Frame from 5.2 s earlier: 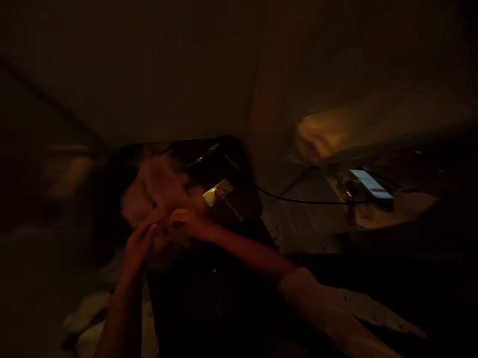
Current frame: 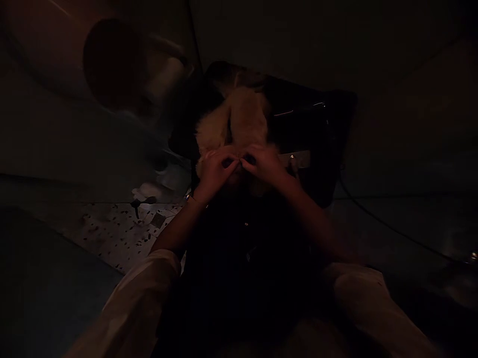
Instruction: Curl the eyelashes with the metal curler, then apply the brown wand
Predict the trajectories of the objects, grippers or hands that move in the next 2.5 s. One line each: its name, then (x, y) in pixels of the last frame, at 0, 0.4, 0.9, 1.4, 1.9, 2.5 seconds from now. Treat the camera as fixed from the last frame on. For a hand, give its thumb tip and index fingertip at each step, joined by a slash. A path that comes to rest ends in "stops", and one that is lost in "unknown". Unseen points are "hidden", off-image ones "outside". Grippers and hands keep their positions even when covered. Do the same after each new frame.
right hand: (241, 161)/(240, 160) (246, 160)/(247, 159) (237, 158)/(238, 158) (238, 159)/(241, 160) (239, 158)/(244, 162) (249, 157)/(251, 161)

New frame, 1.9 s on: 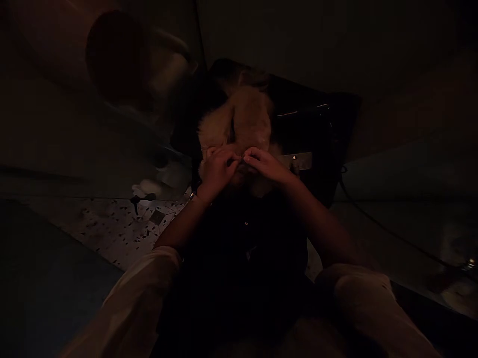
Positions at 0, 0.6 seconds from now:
right hand: (242, 157)/(246, 161) (252, 157)/(254, 160)

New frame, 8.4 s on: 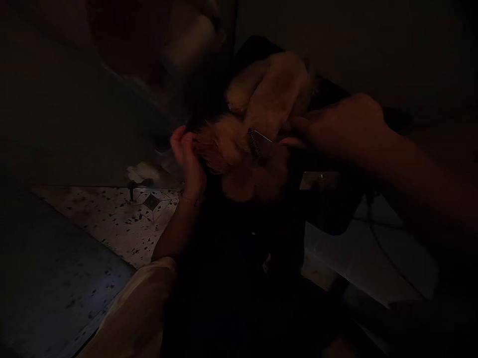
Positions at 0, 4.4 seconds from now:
metal eyelash curler: (259, 142) (275, 125)
left hand: (188, 138)/(181, 128) (231, 154)/(229, 155)

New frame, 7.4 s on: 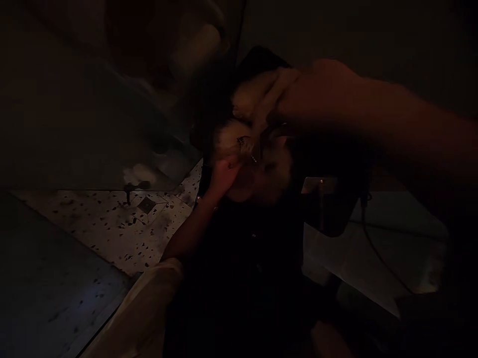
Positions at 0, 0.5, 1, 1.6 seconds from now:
left hand: (239, 164)/(242, 166) (236, 163)/(240, 167) (237, 162)/(244, 160) (241, 162)/(234, 148)
right hand: (275, 129)/(269, 124) (293, 111)/(295, 110) (265, 145)/(266, 123) (271, 144)/(287, 125)

